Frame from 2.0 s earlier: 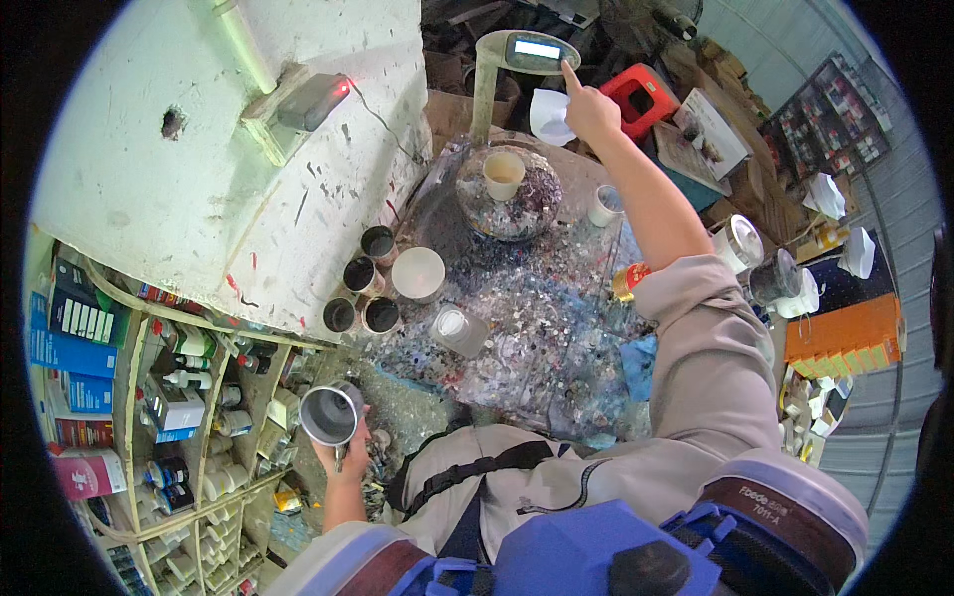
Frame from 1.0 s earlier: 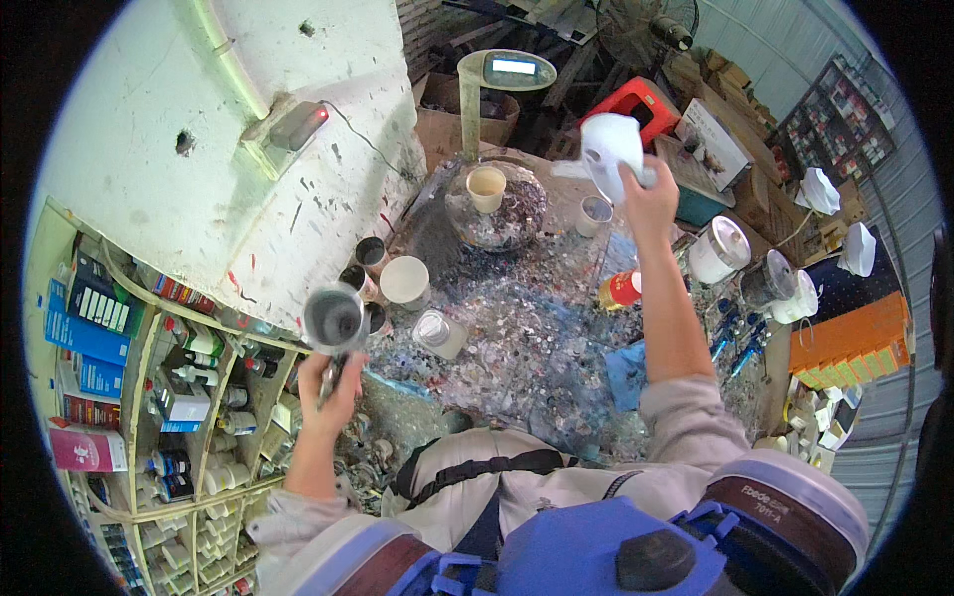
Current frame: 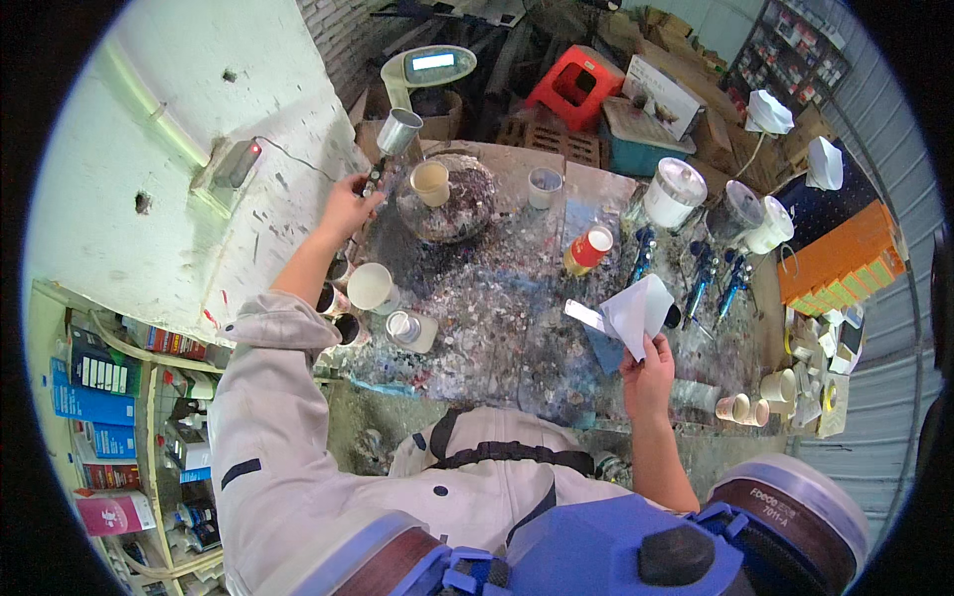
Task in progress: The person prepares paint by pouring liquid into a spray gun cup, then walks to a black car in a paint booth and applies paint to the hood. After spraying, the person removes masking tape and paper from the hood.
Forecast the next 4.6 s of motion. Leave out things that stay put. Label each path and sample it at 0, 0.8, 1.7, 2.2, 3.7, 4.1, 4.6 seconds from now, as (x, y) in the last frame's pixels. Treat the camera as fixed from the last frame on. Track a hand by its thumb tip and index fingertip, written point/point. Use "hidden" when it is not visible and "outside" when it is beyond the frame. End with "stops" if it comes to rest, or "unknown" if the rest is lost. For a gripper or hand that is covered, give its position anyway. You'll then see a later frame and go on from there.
spray gun with metal cup: (388, 149) (393, 163) (409, 142) (409, 144) (464, 337) (464, 340) (464, 375)
white paper cone strainer: (637, 311) (633, 313) (627, 322) (624, 324) (593, 248) (513, 273) (489, 300)
flat metal mixing stick: (586, 316) (579, 319) (576, 329) (574, 332) (551, 318) (532, 344) (570, 289)
left hand: (382, 193)/(376, 185) (360, 167)/(361, 161) (377, 134)/(381, 133) (381, 136)/(384, 134) (458, 370)/(454, 352) (466, 378)/(452, 358) (479, 383)/(471, 362)
right hand: (645, 334)/(644, 330) (643, 334)/(641, 331) (640, 340)/(637, 339) (637, 342)/(634, 340) (621, 252)/(612, 247) (534, 263)/(536, 256) (547, 270)/(561, 268)

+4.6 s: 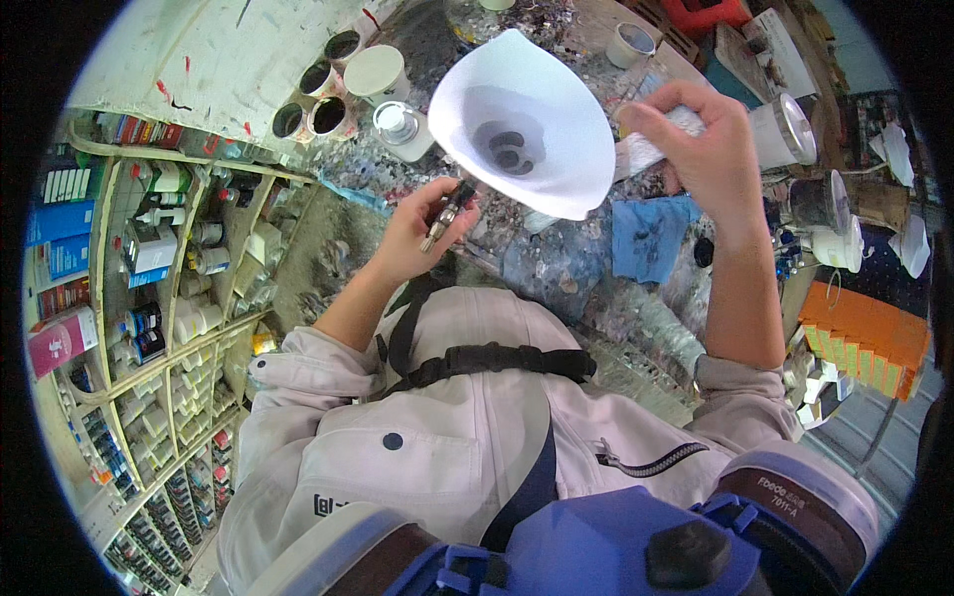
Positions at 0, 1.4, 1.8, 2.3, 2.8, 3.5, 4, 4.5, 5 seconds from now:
spray gun with metal cup: (453, 206) (321, 157) (413, 127) (435, 129) (413, 139) (280, 246) (252, 258) (243, 266) (248, 252)
white paper cone strainer: (519, 128) (302, 76) (424, 38) (461, 58) (446, 58) (236, 189) (195, 247) (184, 258) (184, 249)
flat metal mixing stick: (638, 150) (351, 4) outside (511, 12) (500, 12) (252, 117) (194, 181) (179, 192) (180, 181)
small rectangular metal can: (402, 131) (429, 141) (473, 163) (458, 162) (479, 166) (481, 115) outside outside outside
small white can cap: (392, 119) (418, 126) (464, 154) (447, 154) (550, 184) (547, 178) stops
left hand: (468, 221)/(468, 193) (354, 177)/(344, 169) (437, 167)/(424, 146) (450, 165)/(438, 152) (433, 161)/(421, 153) (304, 229)/(297, 225) (283, 266)/(278, 260) (278, 266)/(273, 264) (282, 257)/(276, 255)
right hand: (621, 110)/(636, 121) (435, 176)/(459, 122) (482, 192)/(507, 145) (460, 152)/(492, 168) (558, 175)/(569, 188) (474, 141)/(510, 96) outside outside outside

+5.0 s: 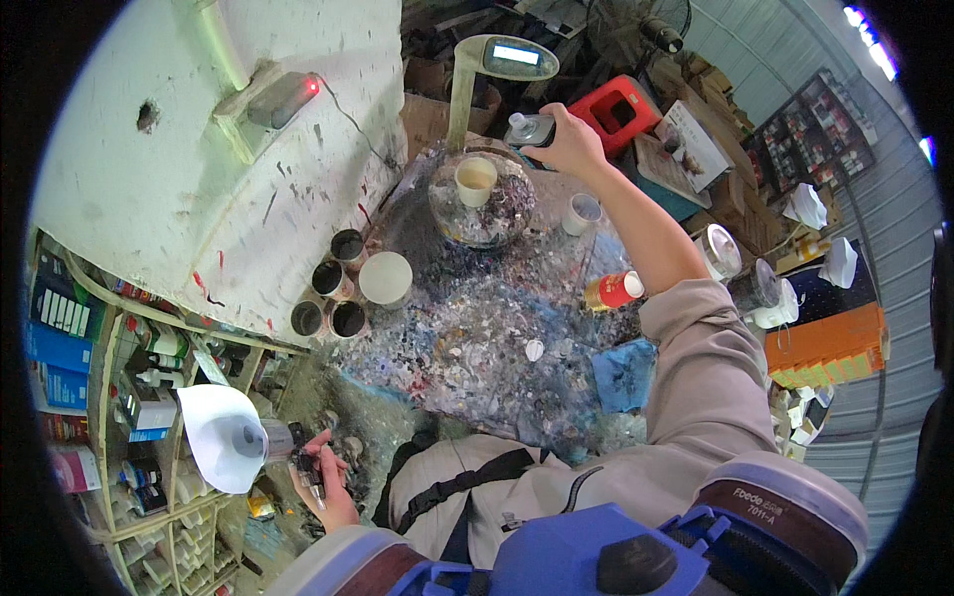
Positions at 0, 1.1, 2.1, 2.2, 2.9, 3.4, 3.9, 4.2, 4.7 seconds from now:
spray gun with metal cup: (291, 444) (292, 454) (293, 456) (293, 456) (292, 454) (289, 453) (303, 425) (366, 388) (408, 336)
white paper cone strainer: (224, 437) (224, 454) (226, 459) (225, 459) (225, 458) (221, 456) (224, 416) (305, 343) (387, 263)
flat metal mixing stick: (209, 368) (206, 384) (206, 388) (205, 389) (204, 385) (201, 383) (209, 326) (315, 249) (413, 210)
small rectangular metal can: (531, 133) (512, 154) (504, 153) (503, 153) (510, 149) (511, 144) (477, 299) (470, 348) (475, 349)
left hand: (326, 449)/(319, 447) (329, 459)/(320, 456) (328, 461)/(318, 457) (328, 462)/(318, 457) (328, 461)/(317, 455) (324, 459)/(314, 452) (346, 437)/(335, 430) (409, 400)/(384, 382) (451, 369)/(423, 348)
right hand: (526, 151)/(546, 112) (519, 170)/(521, 127) (521, 167)/(508, 129) (521, 167)/(509, 129) (518, 166)/(515, 123) (518, 163)/(523, 118) (478, 323)/(493, 266) (468, 372)/(484, 315) (548, 354)/(529, 340)

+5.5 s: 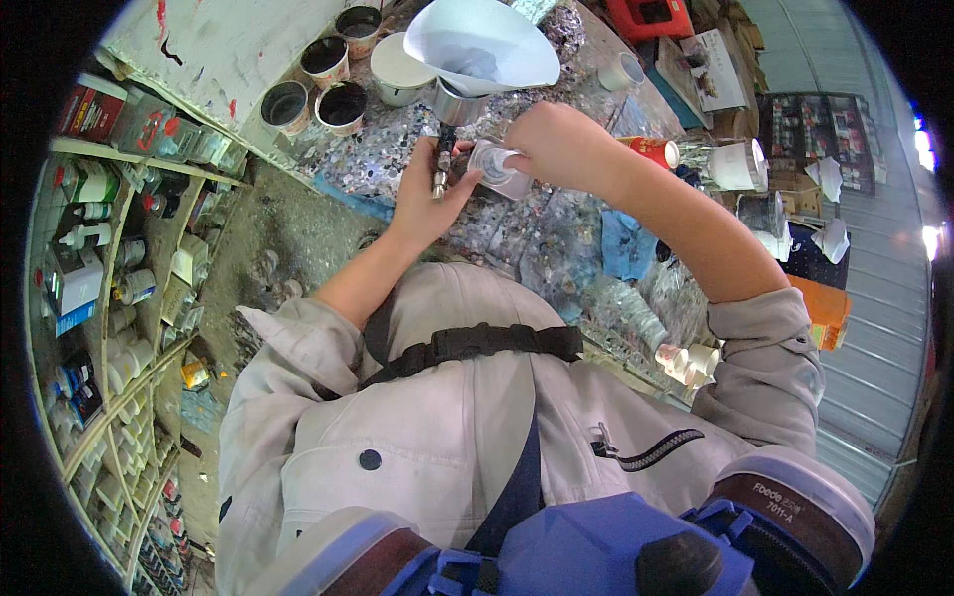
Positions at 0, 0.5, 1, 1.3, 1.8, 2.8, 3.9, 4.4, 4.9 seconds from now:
spray gun with metal cup: (452, 128) (451, 128) (439, 125) (437, 129) (356, 251) (226, 471) (196, 323) (308, 293) (285, 308)
white paper cone strainer: (481, 46) (483, 52) (459, 44) (457, 48) (357, 135) (240, 511) (232, 265) (364, 189) (229, 226)
flat metal mixing stick: (532, 10) (536, 13) (505, 18) (483, 22) (444, 33) (216, 487) (184, 229) (608, 124) outside
small rectangular metal can: (499, 170) (496, 170) (498, 172) (493, 184) (485, 213) (163, 225) hidden hidden hidden
small white can cap: (507, 158) (504, 163) (504, 167) (493, 173) hidden hidden hidden hidden hidden
left hand: (478, 172)/(454, 156) (477, 176)/(458, 157) (472, 174)/(453, 156) (463, 174)/(450, 159) (385, 237)/(373, 222) (232, 462)/(231, 455) (213, 309)/(200, 277) (336, 272)/(346, 258) (313, 283)/(312, 276)
right hand: (518, 165)/(522, 152) (512, 178)/(515, 149) (513, 176)/(508, 153) (497, 173)/(504, 158) (496, 214)/(515, 204) (166, 211)/(166, 205) (180, 226)/(210, 250) (675, 153)/(655, 152) outside

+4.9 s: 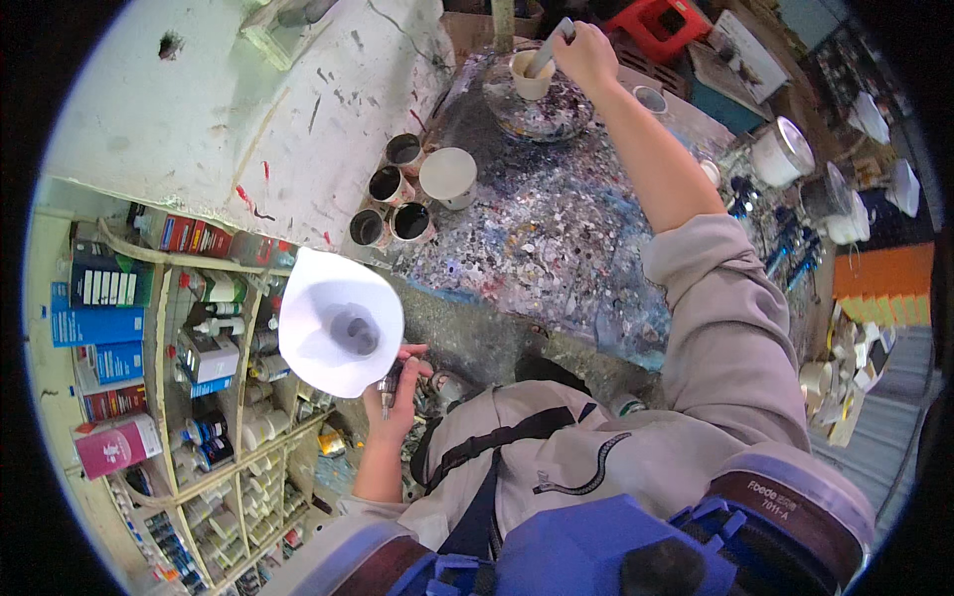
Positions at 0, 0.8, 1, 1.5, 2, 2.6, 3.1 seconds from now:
spray gun with metal cup: (391, 380) (441, 230) (498, 255) (559, 381) (603, 488) (686, 540) (678, 545)
white paper cone strainer: (341, 323) (406, 144) (501, 165) (639, 352) (681, 468) (727, 541) (718, 553)
flat metal mixing stick: (547, 49) (566, 218) (585, 302) (635, 473) (673, 568) outside outside
cream paper mixing cup: (531, 74) (525, 239) (545, 303) (584, 416) (634, 519) (658, 560) (656, 566)
left hand: (412, 360)/(410, 355) (507, 305)/(477, 252) (535, 337)/(515, 285) (571, 424)/(598, 374) (622, 506)/(653, 491) (641, 561)/(674, 548) (651, 562)/(677, 556)
right hand: (557, 32)/(572, 31) (570, 212)/(585, 200) (593, 301)/(613, 287) (622, 465)/(634, 465) (659, 561)/(666, 565) outside outside

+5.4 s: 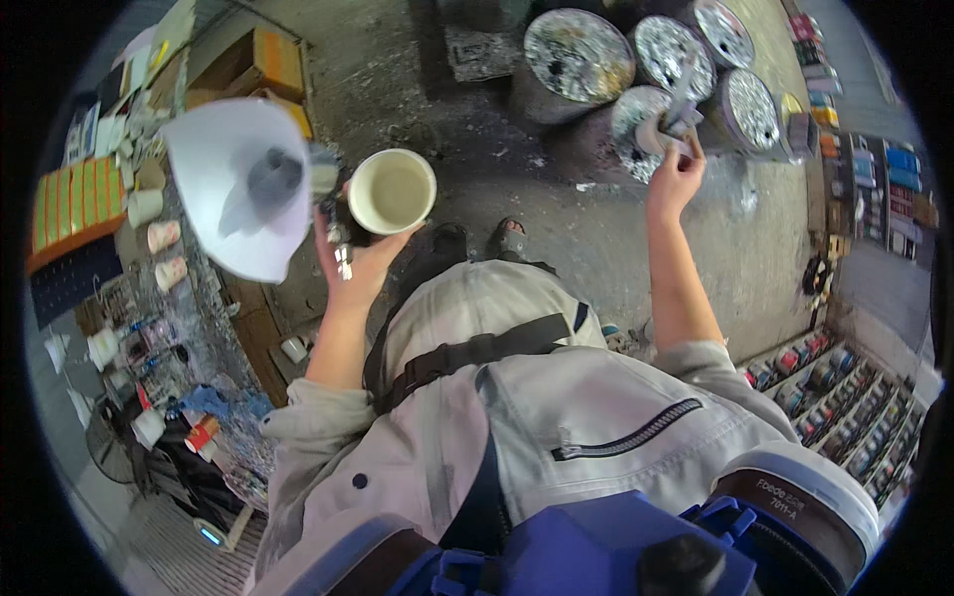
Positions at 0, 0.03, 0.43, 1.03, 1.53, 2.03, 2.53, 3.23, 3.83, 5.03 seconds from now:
spray gun with metal cup: (331, 201) (332, 197) (294, 169) (225, 153) (222, 121) (245, 98) (248, 172) (261, 135) (238, 136) (321, 399)
white paper cone strainer: (243, 185) (245, 177) (273, 73) (212, 99) (198, 93) (218, 71) (205, 186) (188, 77) (261, 22) hidden
cream paper mixing cup: (392, 192) (393, 186) (332, 136) (142, 90) (112, 97) (153, 28) (315, 6) hidden hidden hidden
left hand: (410, 227)/(373, 185) (411, 221)/(371, 180) (342, 164)/(298, 122) (259, 169)/(237, 165) (253, 111)/(232, 125) (276, 81)/(254, 93) (271, 136)/(248, 143) (263, 113)/(247, 123) (260, 119)/(250, 124) (322, 393)/(311, 399)
right hand: (664, 140)/(672, 135) (646, 134)/(653, 124) (340, 172)/(317, 105) (165, 70)/(119, 65) (122, 68)/(92, 110) (175, 12)/(135, 21) (306, 16)/(329, 15) (186, 52)/(193, 54) (279, 5)/(285, 9) (188, 350)/(178, 366)

